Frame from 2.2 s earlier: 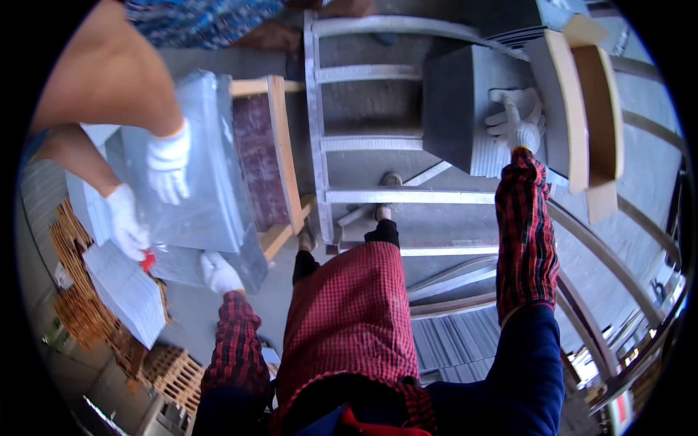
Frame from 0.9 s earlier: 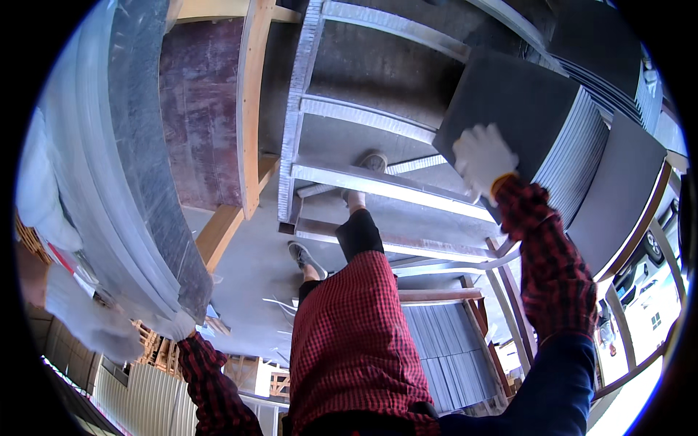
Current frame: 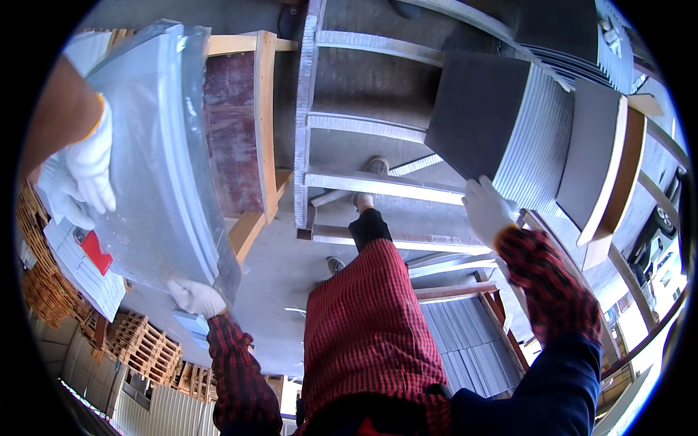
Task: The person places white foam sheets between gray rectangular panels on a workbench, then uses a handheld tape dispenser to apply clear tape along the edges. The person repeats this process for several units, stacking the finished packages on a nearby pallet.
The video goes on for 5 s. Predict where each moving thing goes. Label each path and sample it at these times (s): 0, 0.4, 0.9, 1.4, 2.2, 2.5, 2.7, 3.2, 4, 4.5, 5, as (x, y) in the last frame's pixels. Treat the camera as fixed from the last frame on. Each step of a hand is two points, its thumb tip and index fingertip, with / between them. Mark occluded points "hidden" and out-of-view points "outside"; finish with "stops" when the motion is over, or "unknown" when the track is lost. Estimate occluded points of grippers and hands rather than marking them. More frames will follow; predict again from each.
gray square panel: (478, 117) (478, 117) (475, 113) (467, 109) (399, 313) (345, 372) (319, 385) (230, 376) (230, 362) (171, 349) (186, 327)
clear plastic sheet: (153, 174) (136, 187) (150, 188) (147, 180) (111, 235) stops
left hand: (175, 277)/(182, 279) (175, 265)/(183, 261) (174, 263)/(178, 257) (176, 264)/(180, 259) (202, 251)/(211, 244) (261, 350)/(270, 324) (249, 369)/(254, 342) (125, 291)/(146, 296) (115, 353)/(119, 355) (83, 337)/(106, 355) (128, 298)/(140, 294)
right hand: (478, 212)/(470, 202) (517, 166)/(543, 136) (483, 141)/(507, 144) (474, 117)/(495, 121) (443, 366)/(444, 342) (370, 415)/(385, 395) (340, 426)/(356, 409) outside (293, 403)/(298, 376) (240, 375)/(229, 355) (257, 391)/(253, 364)

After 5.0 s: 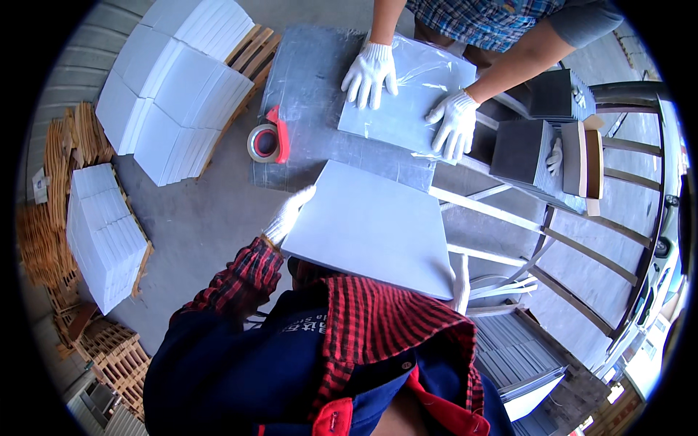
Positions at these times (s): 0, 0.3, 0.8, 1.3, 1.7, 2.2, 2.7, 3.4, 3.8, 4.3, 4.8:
gray square panel: (373, 227) (377, 217) (400, 216) (393, 149) (392, 106) (401, 89) (404, 92) (403, 96) (412, 97) (413, 93) (353, 61)
stack of gray panels: (409, 96) (409, 96) (409, 96) (409, 96) (409, 96) hidden hidden (405, 93) (409, 91) (403, 86) (332, 34)
left hand: (311, 187)/(324, 190) (318, 195)/(323, 196) (319, 177)/(328, 173) (396, 149)/(396, 137) (380, 154)/(382, 139) (371, 160)/(372, 140) (372, 165)/(379, 142) (341, 139)/(329, 116) (358, 140)/(341, 106) (390, 138)/(387, 109) (334, 110)/(341, 89)
right hand: (459, 259)/(442, 251) (447, 268)/(424, 254) (423, 286)/(415, 270) (434, 230)/(426, 216) (426, 163)/(420, 160) (420, 145)/(418, 144) (421, 139)/(416, 135) (457, 144)/(454, 144) (458, 139)/(450, 140) (460, 135)/(454, 136) (359, 87)/(406, 79)

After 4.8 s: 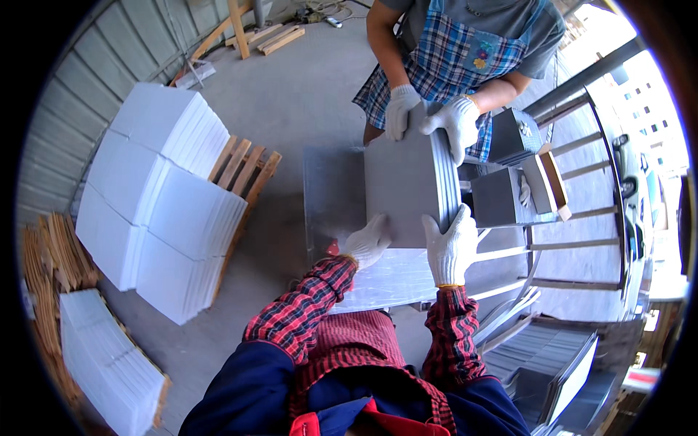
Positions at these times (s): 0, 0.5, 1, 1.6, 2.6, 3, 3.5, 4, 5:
gray square panel: (401, 191) (386, 215) hidden hidden hidden hidden hidden hidden hidden
stack of gray panels: (420, 185) (408, 190) (395, 195) (402, 199) (377, 170) (383, 185) (387, 160) stops
left hand: (387, 234)/(382, 212) (408, 199)/(445, 201) (397, 221)/(420, 205) (378, 208)/(418, 188) (396, 174)/(409, 160) (423, 198)/(429, 176) (528, 359)/(526, 352) (556, 385)/(555, 372) (566, 361)/(571, 350)
right hand: (427, 219)/(461, 206) (404, 216)/(442, 206) (424, 227)/(422, 210) (340, 328)/(339, 327) (378, 409)/(375, 406) (403, 413)/(397, 411) (479, 412)/(477, 409) (543, 415)/(543, 422) (560, 418)/(558, 416)

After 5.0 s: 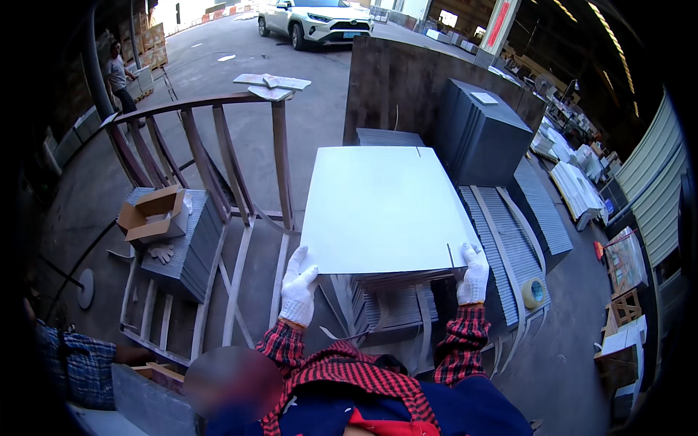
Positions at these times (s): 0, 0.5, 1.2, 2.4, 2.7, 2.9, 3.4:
flattened white cardboard box: (384, 210) (279, 323) (259, 398) outside outside outside outside
left hand: (313, 271)/(304, 249) (273, 404)/(266, 382) outside unknown
right hand: (468, 246)/(466, 243) (361, 368)/(368, 350) outside outside (135, 430)/(127, 422) (122, 428)/(118, 421) (111, 411)/(107, 404)

